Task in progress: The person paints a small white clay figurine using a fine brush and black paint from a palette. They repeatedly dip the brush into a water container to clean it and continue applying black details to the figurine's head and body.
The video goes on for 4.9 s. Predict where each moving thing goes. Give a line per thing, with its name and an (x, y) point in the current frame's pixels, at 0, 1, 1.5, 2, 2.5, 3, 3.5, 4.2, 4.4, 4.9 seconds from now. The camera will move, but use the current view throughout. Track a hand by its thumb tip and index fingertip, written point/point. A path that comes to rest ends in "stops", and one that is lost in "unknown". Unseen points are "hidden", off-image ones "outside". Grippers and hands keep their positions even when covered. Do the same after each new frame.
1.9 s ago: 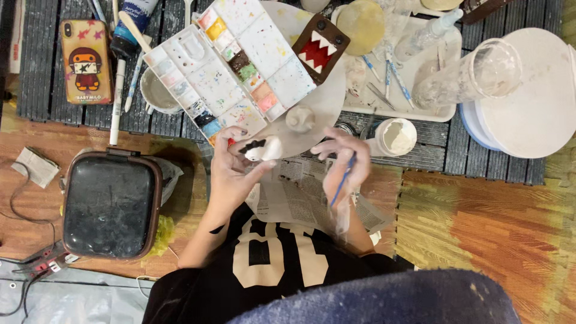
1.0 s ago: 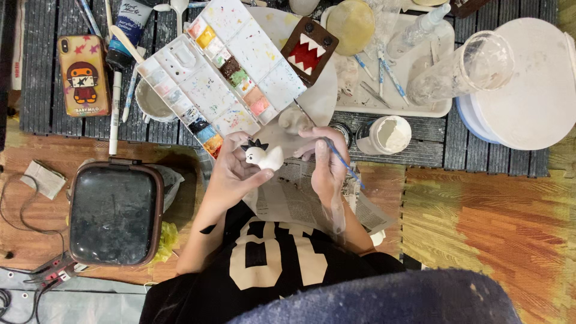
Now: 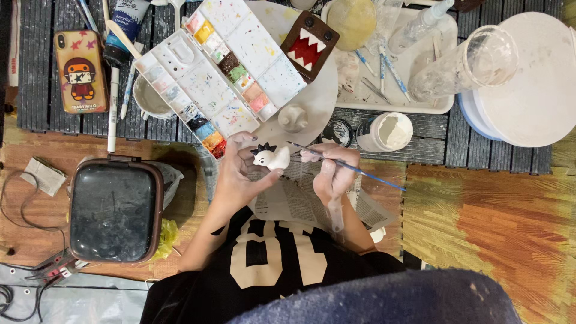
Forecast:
white clay figurine with black spikes: (271, 157) (267, 151) (261, 145) (239, 142) (199, 140) (177, 139) (172, 131) (171, 132) (169, 133) (164, 138)
fine blue-handled paintbrush: (346, 166) (336, 152) (345, 149) (351, 145) (356, 112) outside outside outside outside outside
left hand: (278, 173)/(254, 138) (273, 162)/(245, 134) (256, 150)/(240, 147) (248, 147)/(216, 140) (214, 144)/(173, 140) (194, 138)/(151, 138) (192, 134)/(147, 134) (190, 133)/(143, 132) (189, 135)/(142, 134) (184, 141)/(137, 142)
right hand: (328, 160)/(330, 151) (326, 144)/(322, 129) (335, 142)/(334, 127) (341, 141)/(333, 128) (346, 102)/(344, 101) outside outside outside outside outside

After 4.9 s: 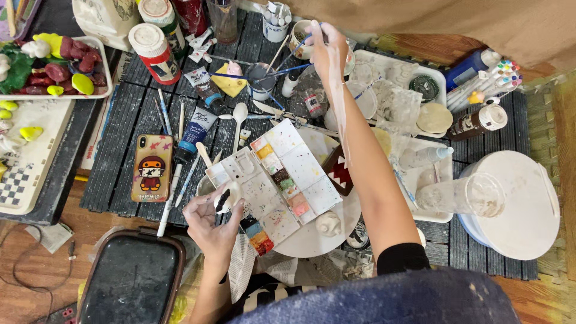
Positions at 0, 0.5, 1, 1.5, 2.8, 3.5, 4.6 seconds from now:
white clay figurine with black spikes: (227, 197) (220, 204) (195, 219) (237, 217) (287, 228) (301, 229) (311, 227)
fine blue-handled paintbrush: (296, 49) (313, 44) (287, 72) (369, 197) (426, 250) (405, 250) (356, 237)
left hand: (239, 202)/(208, 197) (233, 208)/(200, 203) (212, 223)/(173, 220) (248, 224)/(217, 213) (293, 242)/(273, 217) (306, 242)/(291, 218) (313, 237)/(296, 216)
right hand: (313, 24)/(308, 31) (317, 37)/(320, 38) (306, 82)/(298, 75) (394, 205)/(393, 206) (451, 259)/(439, 255) (399, 243)/(397, 239) (342, 232)/(341, 231)

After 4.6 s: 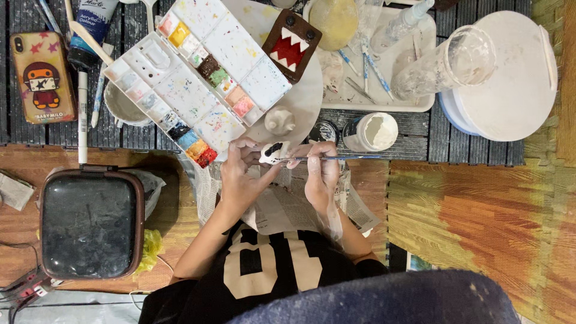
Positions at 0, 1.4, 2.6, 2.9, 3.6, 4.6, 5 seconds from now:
fine blue-handled paintbrush: (328, 157) (326, 156) (325, 160) (327, 157) (340, 161) (334, 183) (333, 185)
left hand: (280, 163)/(254, 143) (279, 163)/(253, 148) (280, 163)/(253, 149) (280, 163)/(253, 148) (278, 170)/(257, 149) (279, 173)/(258, 154) (280, 173)/(258, 154)
right hand: (311, 155)/(309, 153) (310, 154)/(308, 151) (308, 157)/(308, 154) (309, 155)/(308, 153) (324, 159)/(322, 155) (307, 173)/(320, 168) (306, 174)/(319, 170)

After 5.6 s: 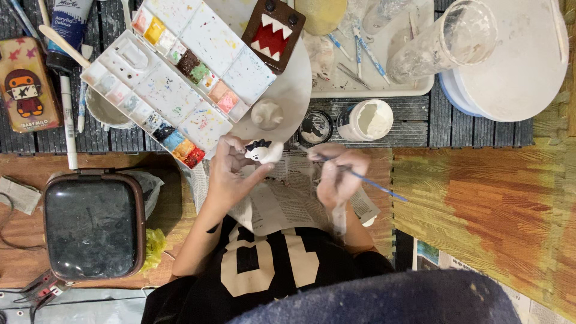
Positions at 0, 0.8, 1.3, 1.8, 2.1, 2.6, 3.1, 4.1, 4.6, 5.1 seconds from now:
white clay figurine with black spikes: (264, 151) (272, 155) (270, 152) (269, 151) (271, 151) (270, 152) (269, 152) (239, 149) (239, 152) (245, 149)
fine blue-handled paintbrush: (358, 176) (357, 153) (336, 142) (322, 129) (326, 134) (326, 135) (326, 132) (430, 130) (409, 144) (312, 177)
left hand: (269, 165)/(243, 149) (259, 149)/(250, 159) (258, 152)/(248, 158) (261, 152)/(246, 157) (258, 152)/(247, 157) (256, 152)/(247, 157) (254, 151)/(246, 158) (247, 162)/(218, 152) (246, 168)/(218, 153) (255, 165)/(218, 146)
right hand: (330, 161)/(336, 156) (345, 148)/(342, 145) (323, 147)/(320, 143) (313, 133)/(306, 137) (314, 138)/(306, 141) (313, 139)/(306, 143) (313, 136)/(306, 141) (426, 124)/(415, 120) (390, 133)/(392, 129) (288, 171)/(289, 170)

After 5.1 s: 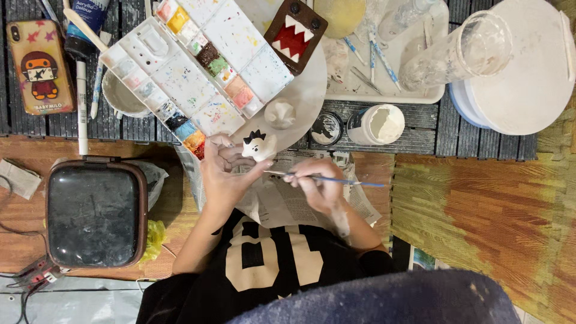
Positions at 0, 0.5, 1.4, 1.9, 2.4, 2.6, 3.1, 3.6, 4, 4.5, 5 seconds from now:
white clay figurine with black spikes: (259, 147) (263, 148) (262, 149) (254, 152) (255, 157) (256, 156) (254, 153) (254, 151) (252, 151) (250, 150) (247, 150)
fine blue-handled paintbrush: (324, 178) (302, 173) (304, 175) (337, 167) (336, 170) (327, 180) (329, 186) (342, 182) (426, 149) (414, 148) (420, 163)
left hand: (268, 163)/(233, 143) (272, 162)/(237, 147) (271, 163)/(236, 151) (260, 165)/(232, 147) (262, 171)/(237, 150) (261, 171)/(242, 145) (260, 169)/(243, 144) (260, 169)/(242, 143) (258, 169)/(241, 146) (255, 167)/(240, 144) (253, 168)/(231, 148)
right hand: (300, 171)/(301, 170) (274, 166)/(282, 161) (278, 167)/(284, 165) (315, 164)/(323, 159) (313, 169)/(318, 162) (303, 172)/(311, 167) (305, 176)/(308, 174) (346, 175)/(322, 171) (410, 135)/(414, 134) (394, 132)/(398, 130) (399, 147)/(404, 142)

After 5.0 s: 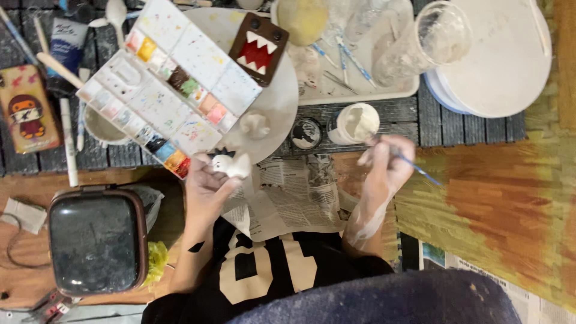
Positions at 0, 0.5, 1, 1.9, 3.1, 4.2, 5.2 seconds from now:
white clay figurine with black spikes: (230, 164) (237, 166) stops
fine blue-handled paintbrush: (402, 157) (312, 167) (314, 165) (316, 155) (316, 166) (318, 167) (313, 168)
left hand: (238, 180)/(214, 163) (244, 181)/(219, 164) (245, 181)/(221, 165) (244, 183)/(226, 162) (247, 184)/(222, 166) stops
right hand: (380, 144)/(384, 138) (294, 167)/(296, 162) (294, 166)/(296, 161) (297, 158)/(297, 156) (295, 164)/(300, 161) stops

